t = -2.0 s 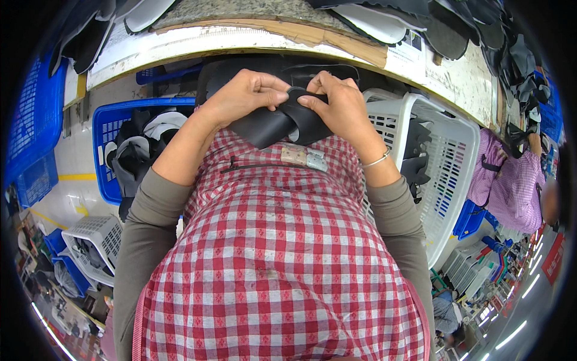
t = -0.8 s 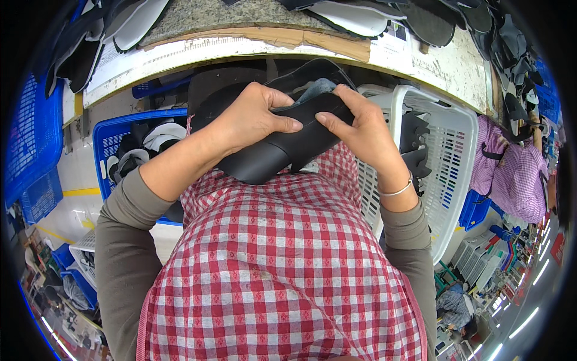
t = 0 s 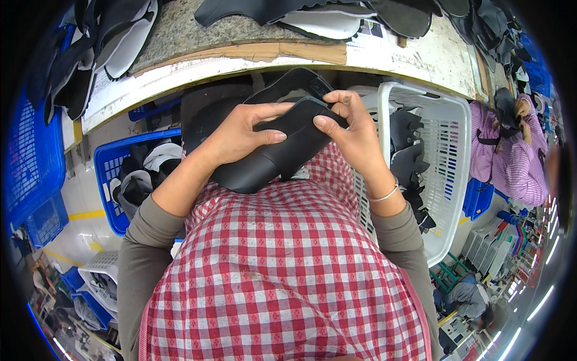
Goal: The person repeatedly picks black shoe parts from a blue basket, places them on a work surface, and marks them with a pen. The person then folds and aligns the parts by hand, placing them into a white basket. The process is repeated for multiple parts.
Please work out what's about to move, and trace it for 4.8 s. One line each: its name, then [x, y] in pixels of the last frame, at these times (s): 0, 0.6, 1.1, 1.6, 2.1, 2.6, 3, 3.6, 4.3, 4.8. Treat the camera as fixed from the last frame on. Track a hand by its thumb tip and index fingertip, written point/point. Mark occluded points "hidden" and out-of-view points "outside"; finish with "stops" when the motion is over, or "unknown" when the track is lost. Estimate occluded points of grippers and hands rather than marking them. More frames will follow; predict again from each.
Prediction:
black leather shoe upper: [275, 135] [264, 142] [262, 142] [264, 139] [184, 107] [25, 128] stops
left hand: [285, 138]/[293, 106] [319, 102]/[309, 109] [302, 99]/[304, 108] [291, 137]/[286, 127] [163, 123]/[154, 109] unknown
right hand: [315, 117]/[327, 103] [302, 126]/[318, 115] [300, 123]/[310, 111] [313, 130]/[322, 120] [295, 83]/[311, 61] [224, 112]/[222, 108] [235, 112]/[234, 109] [134, 95]/[110, 79] [157, 41]/[129, 34] [157, 41]/[127, 34]

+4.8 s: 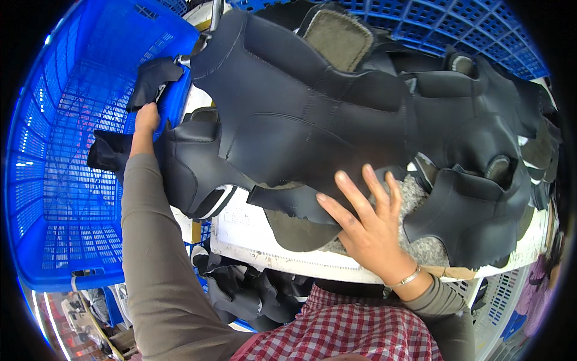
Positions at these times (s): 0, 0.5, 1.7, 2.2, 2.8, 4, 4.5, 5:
black leather shoe upper: [155, 81] [99, 62] [509, 306] [489, 304] [463, 318] [451, 315] [435, 326] [414, 330]
left hand: [155, 111]/[154, 111] [61, 131]/[57, 120] [477, 323]/[491, 324] [450, 332]/[466, 334] [403, 342]/[428, 348] outside/[382, 360] [391, 351]/[409, 353] [378, 346]/[389, 352]
right hand: [349, 215]/[322, 196] [341, 250]/[349, 211] [497, 299]/[488, 300] [474, 305]/[486, 306] [460, 320]/[467, 319] [468, 285]/[463, 279] [437, 315]/[435, 312] [410, 340]/[410, 342]

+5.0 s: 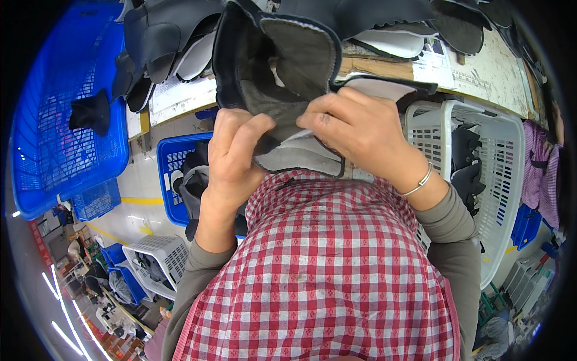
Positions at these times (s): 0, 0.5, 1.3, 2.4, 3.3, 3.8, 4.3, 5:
black leather shoe upper: [288, 90] [292, 93] [322, 52] [362, 34] outside outside [346, 23] [324, 146]
left hand: [276, 143]/[270, 128] [284, 149]/[282, 132] [291, 106]/[309, 91] [385, 110]/[403, 108] [302, 87]/[358, 93] [295, 41]/[330, 16] [317, 46]/[325, 42] [296, 145]/[289, 142]
right hand: [320, 132]/[305, 120] [331, 127]/[322, 117] [332, 100]/[330, 81] [404, 54]/[384, 47] outside [369, 8]/[363, 24] [367, 31]/[358, 31] [359, 184]/[361, 183]

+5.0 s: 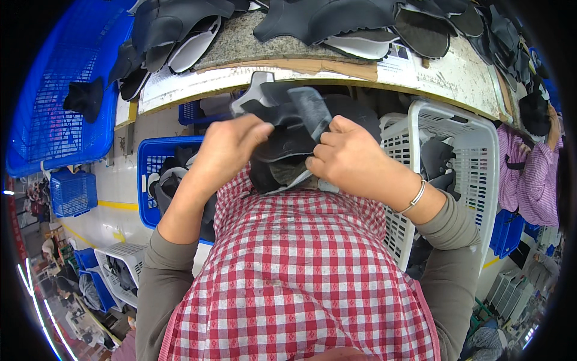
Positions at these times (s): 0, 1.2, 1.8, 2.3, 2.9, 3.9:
black leather shoe upper: [293, 131] [305, 125] [304, 123] [306, 123] [323, 143] [326, 137]
left hand: [268, 130]/[262, 130] [305, 153]/[312, 148] [302, 153]/[308, 148] [305, 153]/[306, 150] [309, 127]/[313, 131] [315, 124]/[327, 126]
right hand: [326, 167]/[328, 166] [319, 157]/[332, 157] [315, 153]/[328, 154] [331, 143]/[336, 142] [341, 162]/[351, 164] [331, 150]/[331, 146]

